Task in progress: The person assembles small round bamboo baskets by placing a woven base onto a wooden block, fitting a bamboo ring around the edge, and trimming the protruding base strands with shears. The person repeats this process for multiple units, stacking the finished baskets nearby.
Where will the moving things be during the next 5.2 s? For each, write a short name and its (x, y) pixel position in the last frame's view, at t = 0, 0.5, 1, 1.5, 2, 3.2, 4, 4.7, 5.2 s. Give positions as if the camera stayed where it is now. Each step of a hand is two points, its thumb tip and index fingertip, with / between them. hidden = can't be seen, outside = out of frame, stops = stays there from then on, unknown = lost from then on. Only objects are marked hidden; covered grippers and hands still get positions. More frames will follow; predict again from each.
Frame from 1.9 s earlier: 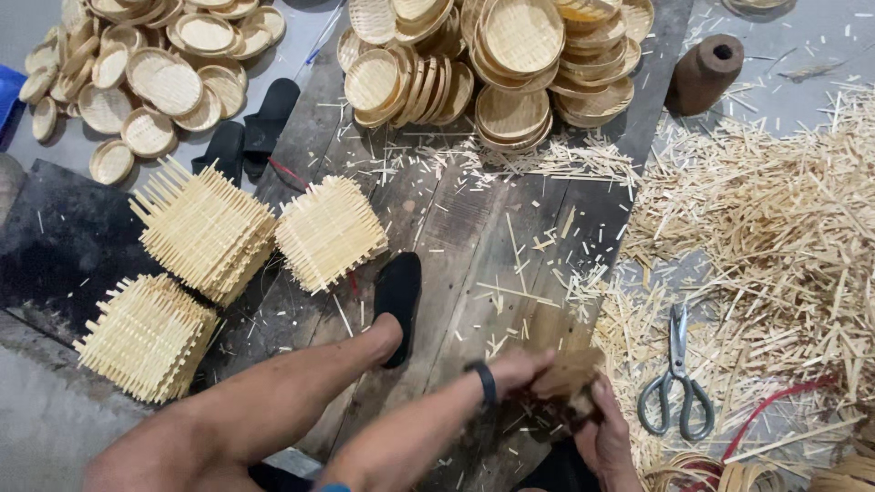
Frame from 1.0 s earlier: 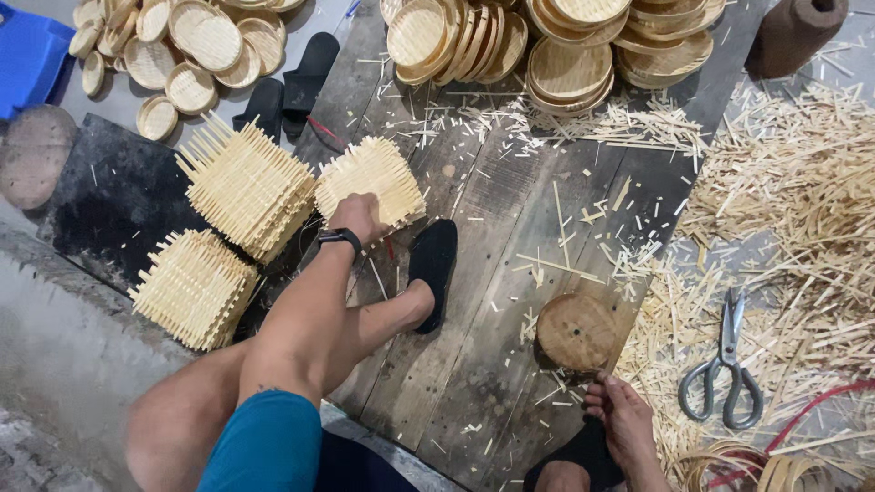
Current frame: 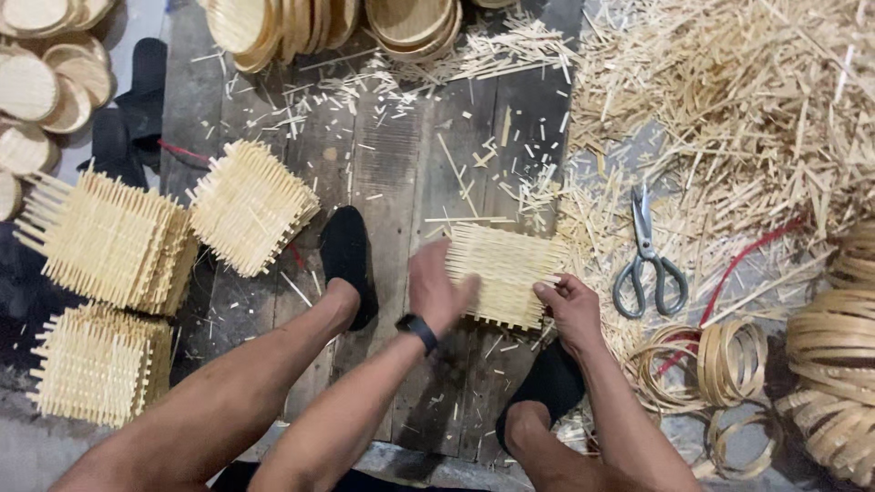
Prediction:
thin bamboo ring: hidden hidden (754, 344) (728, 352) (584, 407) (522, 303) (511, 283) (510, 274) (508, 273)
left hand: (475, 285)/(454, 258) (466, 270)/(448, 250) (434, 230)/(403, 204) (571, 301)/(574, 286) (562, 301)/(576, 327) (500, 239)/(487, 258) (476, 269)/(473, 259) (473, 262)/(468, 252) (475, 255)/(469, 250)
right hand: (537, 287)/(541, 282) (595, 292)/(611, 282) (741, 369)/(737, 360) (701, 387)/(691, 368) (587, 362)/(593, 347) (589, 265)/(592, 313) (550, 280)/(556, 274) stops

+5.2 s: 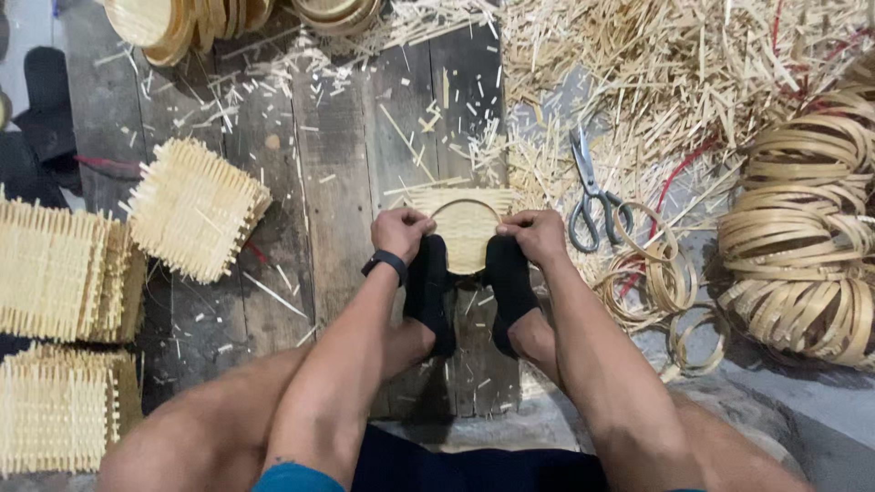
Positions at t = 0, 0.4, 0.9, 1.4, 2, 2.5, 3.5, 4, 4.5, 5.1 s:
round wooden block with handle: hidden hidden hidden hidden hidden (501, 243) (502, 202) (502, 204) stops
woven bamboo base: (465, 230) (468, 219) (471, 217) (473, 222) (479, 247) (515, 241) (510, 186) (509, 190) (511, 194) (506, 197)
thin bamboo ring: (465, 236) (467, 235) (466, 237) (467, 241) (466, 240) (476, 243) (482, 215) (484, 218) (484, 223) (480, 225)
metal shears with gray handles: (592, 191) (592, 191) (592, 191) (592, 191) (592, 191) (592, 191) (554, 251) (539, 229) stops
left hand: (431, 224)/(424, 222) (464, 202)/(462, 193) (467, 196)/(461, 198) (460, 199)/(456, 194) (452, 210)/(443, 215) (477, 279)/(482, 262) (498, 243)/(480, 201) (490, 250)/(495, 207) (476, 250)/(496, 211) (488, 257)/(497, 219)
right hand: (502, 231)/(505, 224) (476, 258)/(474, 274) (478, 249)/(479, 263) (495, 214)/(496, 220) (744, 235)/(755, 233) (645, 269)/(654, 274) (547, 265)/(567, 253) (550, 249)/(573, 240) stops

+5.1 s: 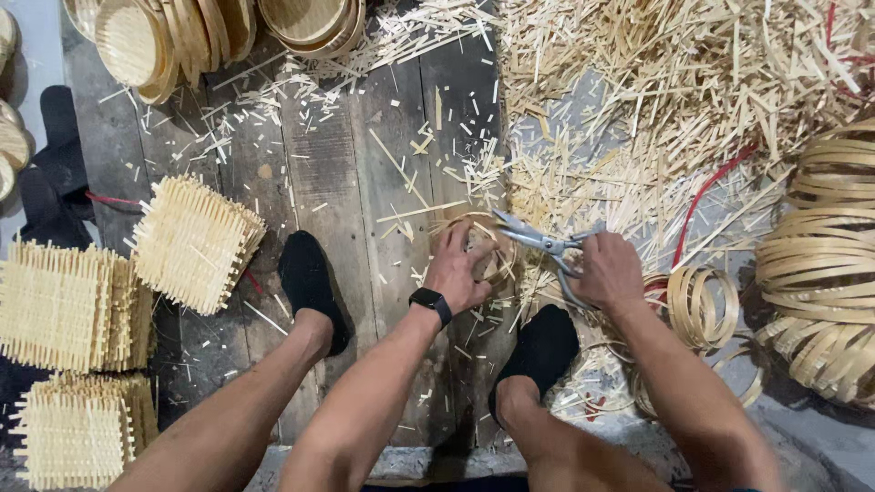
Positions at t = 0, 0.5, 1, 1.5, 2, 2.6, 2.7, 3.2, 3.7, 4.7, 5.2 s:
round wooden block with handle: (479, 253) (484, 255) (478, 256) (476, 258) (480, 260) (486, 260) (494, 270) (494, 270) (495, 277) (489, 298) (497, 283)
woven bamboo base: (476, 250) (482, 254) (474, 255) (473, 255) (476, 259) (484, 258) (483, 261) (495, 270) (490, 274) (470, 263) outside
thin bamboo ring: (476, 250) (482, 254) (474, 255) (473, 255) (476, 259) (484, 258) (483, 261) (495, 266) (490, 274) (470, 263) outside
metal shears with gray handles: (554, 246) (547, 245) (545, 250) (555, 251) (551, 250) (597, 238) (613, 235) (591, 219) stops
left hand: (483, 286)/(495, 244) (488, 281)/(479, 227) (469, 277)/(469, 234) (478, 283)/(475, 235) (492, 289)/(491, 239) (477, 270)/(479, 233) (466, 240)/(460, 224) (488, 239)/(484, 232) (465, 296)/(471, 294) (447, 228)/(449, 246) (391, 193)/(402, 188)
right hand: (564, 268)/(591, 254) (561, 269)/(588, 252) (570, 265)/(583, 252) (569, 267)/(586, 258) (556, 270)/(583, 254) (594, 261)/(613, 247) (594, 263)/(633, 243) (517, 259)/(518, 257) (526, 287)/(527, 291) (516, 277)/(502, 275) (526, 277)/(507, 264)

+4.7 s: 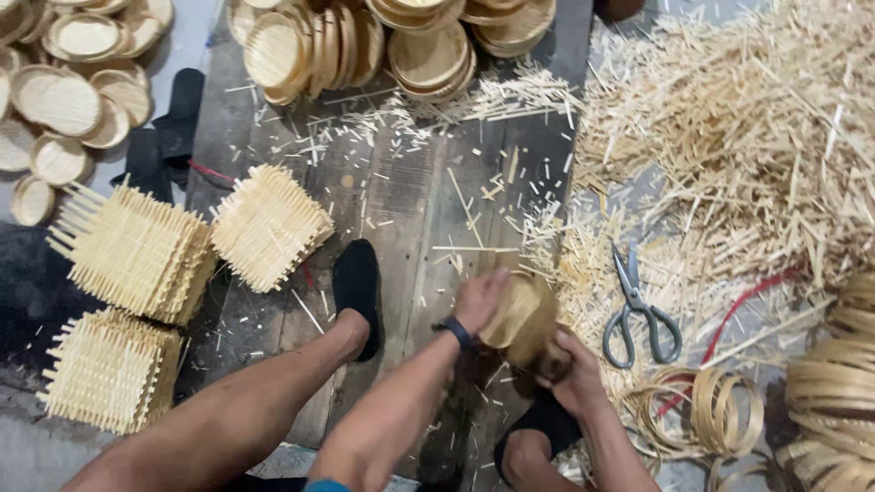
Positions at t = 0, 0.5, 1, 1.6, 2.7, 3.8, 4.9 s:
round wooden block with handle: (536, 344) (544, 334) (512, 294) (512, 294) (512, 294) (512, 294) hidden
woven bamboo base: (517, 312) outside hidden hidden hidden hidden hidden
thin bamboo ring: (517, 312) outside hidden hidden hidden hidden hidden
woven bamboo base: (271, 225) (271, 225) (271, 225) (267, 214) (313, 208) (311, 210) (516, 300)
woven bamboo base: hidden hidden hidden hidden (313, 206) (311, 204) (322, 222)
left hand: (503, 274)/(498, 292) (460, 231)/(468, 230) (388, 245)/(382, 226) (311, 246)/(288, 219) (310, 212)/(310, 214) (361, 248)/(316, 213) (479, 325)/(477, 298)
right hand: (560, 334)/(546, 330) (571, 337)/(554, 321) (545, 322)/(538, 321) (555, 334)/(543, 335) (558, 331)/(545, 331) (557, 334)/(545, 333) (550, 311)/(553, 306)

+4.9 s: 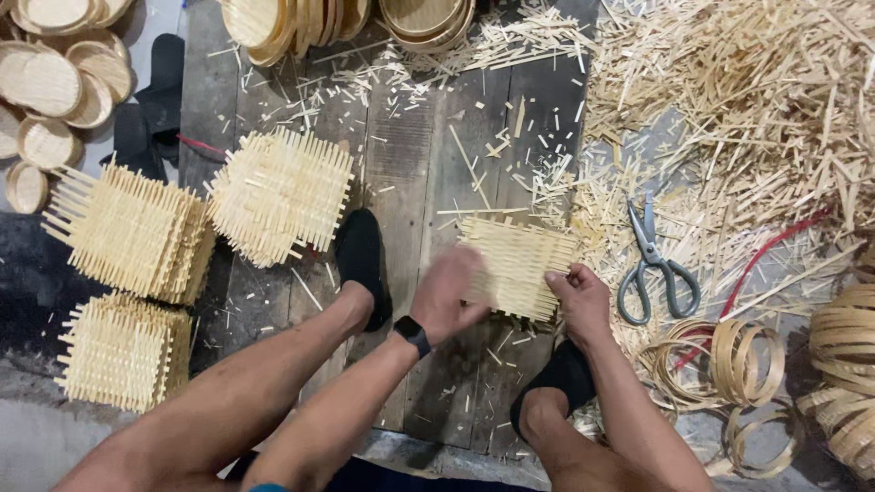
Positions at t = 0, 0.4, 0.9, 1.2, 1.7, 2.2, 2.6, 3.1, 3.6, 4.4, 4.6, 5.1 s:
thin bamboo ring: hidden hidden (743, 356) (779, 352) (588, 351) (560, 403) (555, 302) (523, 304) (522, 273) (514, 270) stops
left hand: (478, 296)/(474, 268) (467, 269)/(460, 260) (459, 266)/(443, 247) (458, 245)/(437, 222) (556, 288)/(565, 298) (539, 254)/(540, 323) (505, 240)/(531, 259) (504, 237)/(486, 252) (487, 243)/(485, 243) (480, 255)/(476, 246) stops
right hand: (550, 276)/(553, 270) (544, 277)/(547, 272) (744, 351)/(752, 353) (738, 379)/(733, 373) (627, 348)/(647, 313) (552, 333)/(556, 327) (584, 274)/(579, 262) (584, 262)/(576, 301) (564, 276)/(570, 271) (557, 273)/(561, 267) stops

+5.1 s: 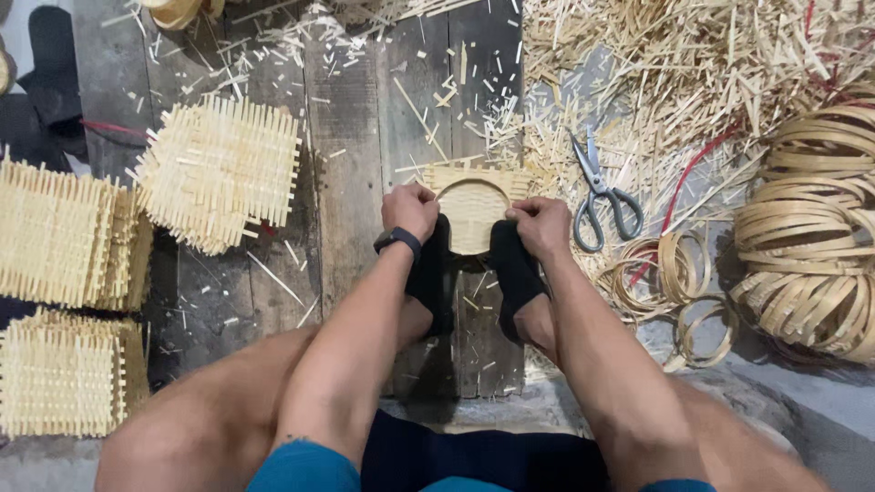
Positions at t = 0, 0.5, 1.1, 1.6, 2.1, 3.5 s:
metal shears with gray handles: (599, 190) (599, 190) (599, 190) (599, 190) (599, 190) (566, 236)
woven bamboo base: (472, 210) (483, 202) (484, 196) (488, 188) (467, 196) (505, 162)
thin bamboo ring: (472, 217) (477, 217) (474, 217) (474, 210) (460, 211) (481, 184)
left hand: (433, 204)/(432, 199) (478, 174)/(478, 166) (472, 170)/(468, 171) (471, 167)/(448, 152) (432, 195)/(428, 200) (489, 212)/(491, 179)
right hand: (511, 213)/(516, 208) (465, 247)/(459, 260) (503, 195)/(506, 196) (487, 161)/(483, 168) (452, 165)/(468, 176) (558, 256)/(580, 252)

